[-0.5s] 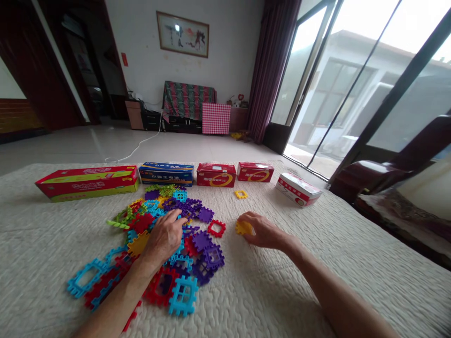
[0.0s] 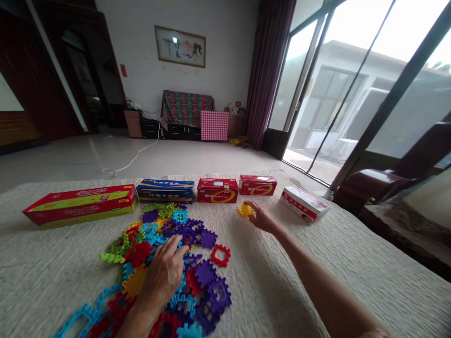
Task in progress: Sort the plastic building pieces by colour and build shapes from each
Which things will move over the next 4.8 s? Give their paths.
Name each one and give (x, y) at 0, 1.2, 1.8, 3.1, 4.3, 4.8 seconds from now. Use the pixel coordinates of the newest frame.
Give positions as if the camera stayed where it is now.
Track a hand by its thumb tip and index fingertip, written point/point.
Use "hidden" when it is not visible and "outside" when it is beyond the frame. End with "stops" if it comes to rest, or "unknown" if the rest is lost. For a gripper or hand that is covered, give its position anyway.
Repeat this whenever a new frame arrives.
red open frame piece: (221, 255) (221, 255) (221, 255) (217, 244) stops
pile of multicoloured building pieces: (159, 277) (158, 284) (151, 280) (153, 270) (146, 261) (151, 262)
left hand: (179, 254)/(188, 247) (208, 337)/(215, 295) (205, 298)/(211, 276) (219, 274)/(223, 275) (131, 258)/(134, 250) (121, 268)/(136, 251)
right hand: (252, 216)/(243, 204) (229, 257)/(223, 245) (230, 254)/(223, 248) (234, 247)/(227, 246) (214, 233)/(211, 231) (214, 233)/(210, 231)

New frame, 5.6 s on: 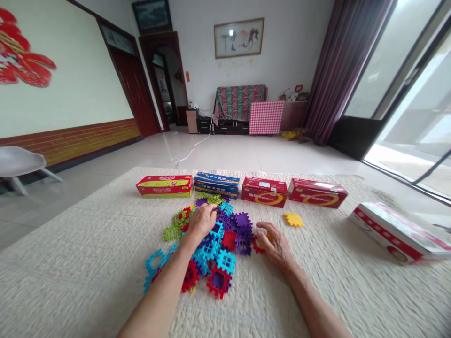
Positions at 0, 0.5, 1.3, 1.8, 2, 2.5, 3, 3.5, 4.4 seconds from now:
solid yellow square piece: (254, 239) (266, 242) stops
yellow window piece: (189, 281) (189, 281) (189, 281) (190, 280) (191, 284) (191, 284) outside outside (286, 239)
pile of multicoloured building pieces: (206, 242) (200, 250) (195, 246) (202, 240) (203, 239) (200, 239) (202, 239) (202, 239) (201, 233)
left hand: (213, 211)/(217, 207) (192, 268)/(198, 238) (183, 256)/(182, 256) (187, 229)/(185, 231) (190, 222)/(189, 223) (193, 230)/(198, 226) (194, 234)/(201, 231) (197, 239)/(205, 235) (228, 252)/(237, 234)
right hand: (259, 232)/(255, 227) (256, 235)/(251, 230) (187, 290)/(189, 291) (198, 288)/(194, 290) (198, 294)/(193, 291) (194, 284)/(195, 291) (208, 288)/(202, 281) outside/(183, 329) (243, 245)/(241, 232)

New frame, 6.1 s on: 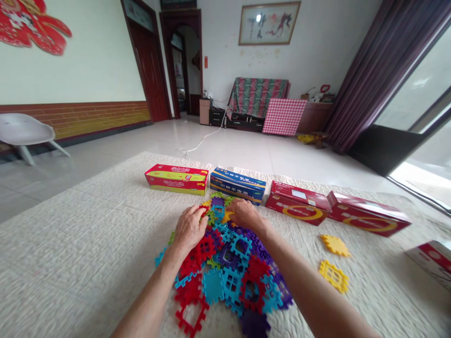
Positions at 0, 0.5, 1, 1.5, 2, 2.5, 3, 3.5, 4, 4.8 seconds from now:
yellow square piece: (227, 216) (224, 213) (223, 210) (228, 206) (317, 249) (326, 267) stops
yellow open frame piece: hidden hidden hidden hidden hidden hidden hidden (238, 229) (238, 229) (307, 233)
right hand: (233, 215)/(228, 213) (227, 218)/(219, 208) (226, 211)/(222, 209) (232, 201)/(228, 200) (323, 243)/(319, 244) (257, 227)/(251, 230) (244, 228)/(236, 230) (244, 226)/(243, 227) (241, 227)/(241, 226) (308, 228)/(303, 226)

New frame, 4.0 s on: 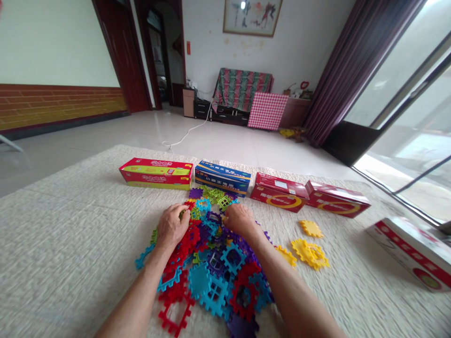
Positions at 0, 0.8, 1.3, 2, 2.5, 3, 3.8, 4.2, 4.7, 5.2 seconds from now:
solid yellow square piece: (286, 255) (286, 255) (288, 257) (292, 247) (293, 243) stops
yellow open frame piece: (224, 222) (288, 220) hidden hidden hidden hidden hidden hidden hidden hidden
yellow open frame piece: hidden hidden hidden hidden hidden (230, 198) (232, 197) (233, 198) (294, 223) (296, 234)
right hand: (227, 219)/(227, 218) (289, 216)/(284, 214) (284, 271)/(280, 252) (280, 265)/(271, 252) (221, 201)/(217, 195) unknown

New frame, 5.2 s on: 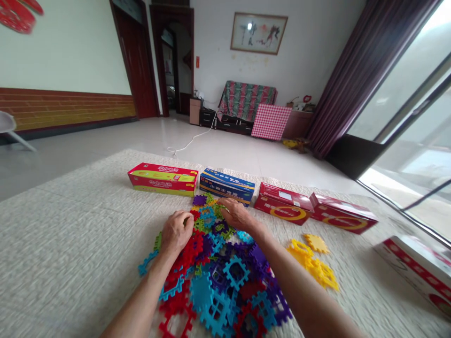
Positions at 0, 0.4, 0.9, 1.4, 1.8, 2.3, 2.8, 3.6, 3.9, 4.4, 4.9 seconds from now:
yellow window piece: (215, 204) (216, 206) (211, 204) (284, 226) (300, 243) (300, 243) (300, 243) hidden hidden hidden hidden
yellow square piece: hidden hidden hidden (195, 209) (195, 209) (195, 209) (197, 197) hidden hidden hidden hidden
pile of multicoloured building pieces: (215, 268) (215, 268) (215, 268) (215, 268) (215, 268) (215, 268) (215, 268) (214, 269) (212, 268) (203, 265) (196, 262)
left hand: (190, 217)/(193, 217) (190, 217)/(193, 212) (190, 217)/(192, 212) (190, 217)/(192, 213) (190, 220)/(195, 218) (185, 215)/(186, 205) (180, 214)/(183, 204) (297, 320)/(293, 279) (296, 320)/(292, 293) (264, 278)/(265, 270) (263, 273)/(266, 269)
right hand: (224, 210)/(216, 205) (225, 208)/(220, 209) (216, 211)/(217, 201) (283, 232)/(283, 217) (239, 217)/(235, 211) (194, 213)/(206, 199) (195, 203)/(203, 194) (317, 282)/(323, 264) (312, 283)/(315, 268) (315, 284)/(314, 267) (316, 284)/(317, 267)

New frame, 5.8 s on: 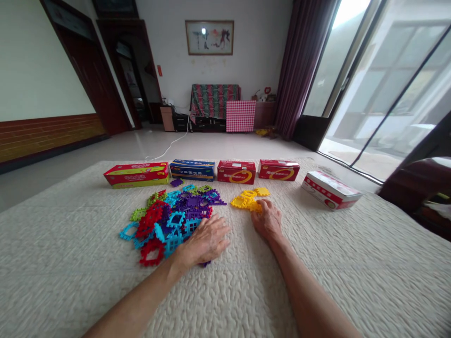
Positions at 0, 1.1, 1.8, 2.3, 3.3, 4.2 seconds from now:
pile of multicoloured building pieces: (173, 221) (164, 225) stops
left hand: (224, 239)/(229, 230) (230, 196)/(235, 191) (246, 200)/(249, 198) (241, 199)/(245, 197) stops
right hand: (256, 212)/(257, 203) (256, 212)/(257, 201) (266, 198)/(265, 190) (262, 193)/(259, 185) (256, 199)/(250, 197) (274, 201)/(279, 193)

